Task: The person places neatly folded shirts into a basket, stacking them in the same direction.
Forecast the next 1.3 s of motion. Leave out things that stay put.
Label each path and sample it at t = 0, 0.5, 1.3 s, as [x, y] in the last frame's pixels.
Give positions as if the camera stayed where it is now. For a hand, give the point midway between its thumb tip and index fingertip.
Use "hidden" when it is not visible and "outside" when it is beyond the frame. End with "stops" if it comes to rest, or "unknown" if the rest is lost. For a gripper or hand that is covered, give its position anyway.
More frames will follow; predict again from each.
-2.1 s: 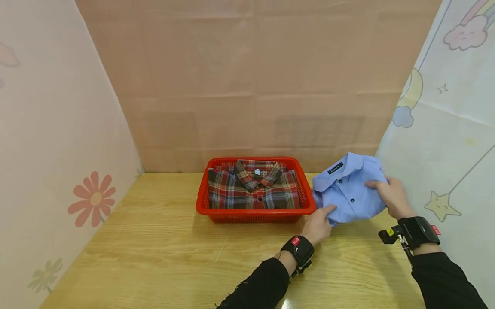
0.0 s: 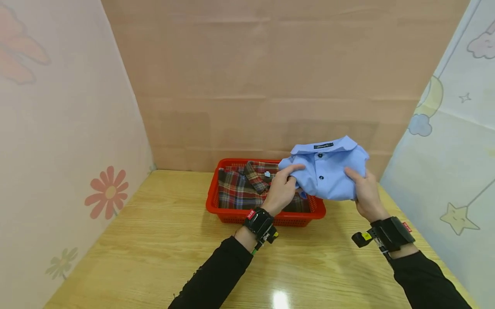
folded light blue shirt: [325, 168] [316, 169] [282, 163]
left hand: [306, 171] [288, 170] [256, 166]
right hand: [353, 164] [337, 165] [306, 165]

